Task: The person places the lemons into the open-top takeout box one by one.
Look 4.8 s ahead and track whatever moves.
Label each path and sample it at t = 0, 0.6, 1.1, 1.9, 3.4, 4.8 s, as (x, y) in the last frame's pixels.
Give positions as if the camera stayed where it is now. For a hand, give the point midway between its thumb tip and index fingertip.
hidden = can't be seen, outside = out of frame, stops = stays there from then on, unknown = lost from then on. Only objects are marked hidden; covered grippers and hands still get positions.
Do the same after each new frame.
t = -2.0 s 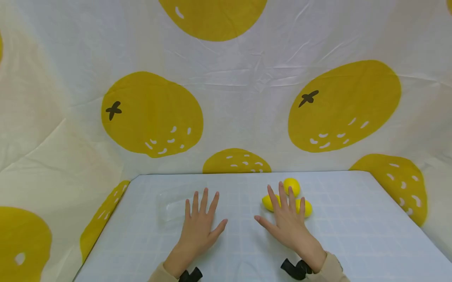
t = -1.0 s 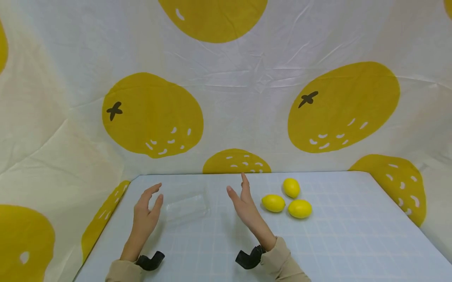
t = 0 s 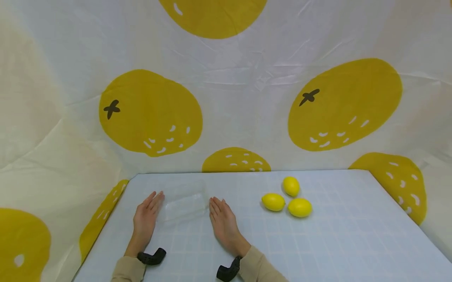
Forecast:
clear plastic takeout box: (184, 204) (184, 203) (186, 205) (199, 202) (231, 205) (238, 205)
left hand: (147, 198) (151, 197) (154, 198) (165, 201) (211, 213) (218, 216)
right hand: (217, 201) (215, 202) (216, 202) (228, 198) (244, 193) (252, 186)

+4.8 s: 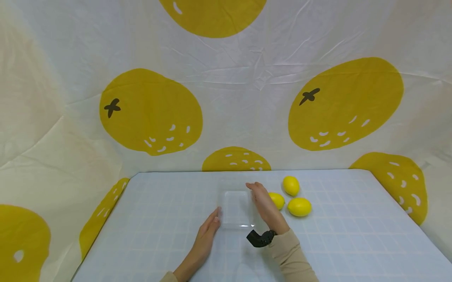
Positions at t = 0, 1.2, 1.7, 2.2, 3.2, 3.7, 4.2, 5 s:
yellow lemon: (274, 201) (274, 201) (274, 201) (274, 201) (268, 202) (269, 200) (268, 188) (238, 182)
left hand: (217, 215) (210, 208) (222, 206) (226, 212) stops
right hand: (252, 185) (271, 187) (266, 198) (263, 205) (263, 202) (266, 199) (264, 188) (234, 181)

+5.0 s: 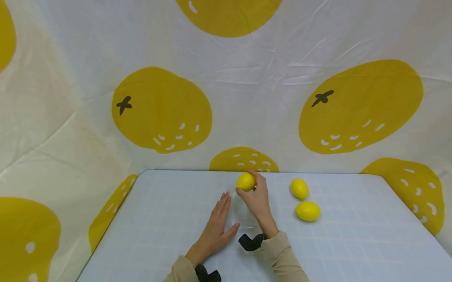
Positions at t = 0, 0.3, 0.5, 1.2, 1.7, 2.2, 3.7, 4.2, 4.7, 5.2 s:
yellow lemon: (246, 183) (240, 191) stops
yellow lemon: (308, 211) (308, 211) (308, 211) (308, 211) (308, 211) (308, 211) (307, 211) (306, 211) (302, 213) (298, 213)
right hand: (242, 182) (237, 189) (235, 193) (236, 195) (236, 194) (248, 186) (306, 209) (305, 210) (301, 211) (299, 212)

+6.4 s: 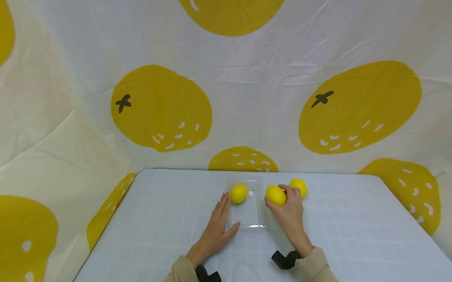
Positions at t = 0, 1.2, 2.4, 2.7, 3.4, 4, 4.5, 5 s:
yellow lemon: (276, 196) (251, 201) (250, 208) stops
right hand: (273, 194) (248, 199) (247, 212) (247, 209) (245, 208) (271, 187) (293, 190) (298, 190)

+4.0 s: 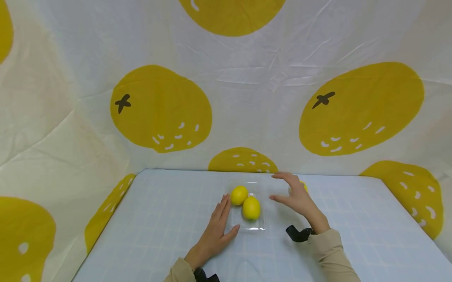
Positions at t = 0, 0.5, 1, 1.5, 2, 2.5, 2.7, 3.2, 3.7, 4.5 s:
yellow lemon: (302, 189) (302, 189) (299, 191) (300, 196) (298, 196) (287, 188) (280, 186) (255, 193) (239, 209) (238, 213)
right hand: (271, 189) (293, 192) (298, 192) (296, 198) (295, 197) (283, 189) (277, 188) (254, 194) (236, 213) (239, 219)

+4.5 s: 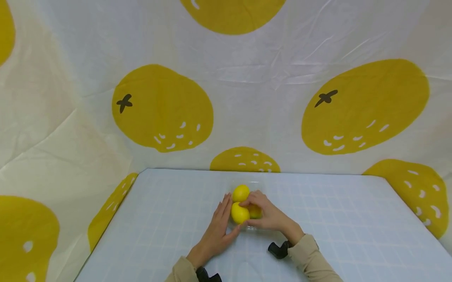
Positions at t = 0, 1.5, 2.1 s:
right hand: (241, 218) (244, 216) (249, 209)

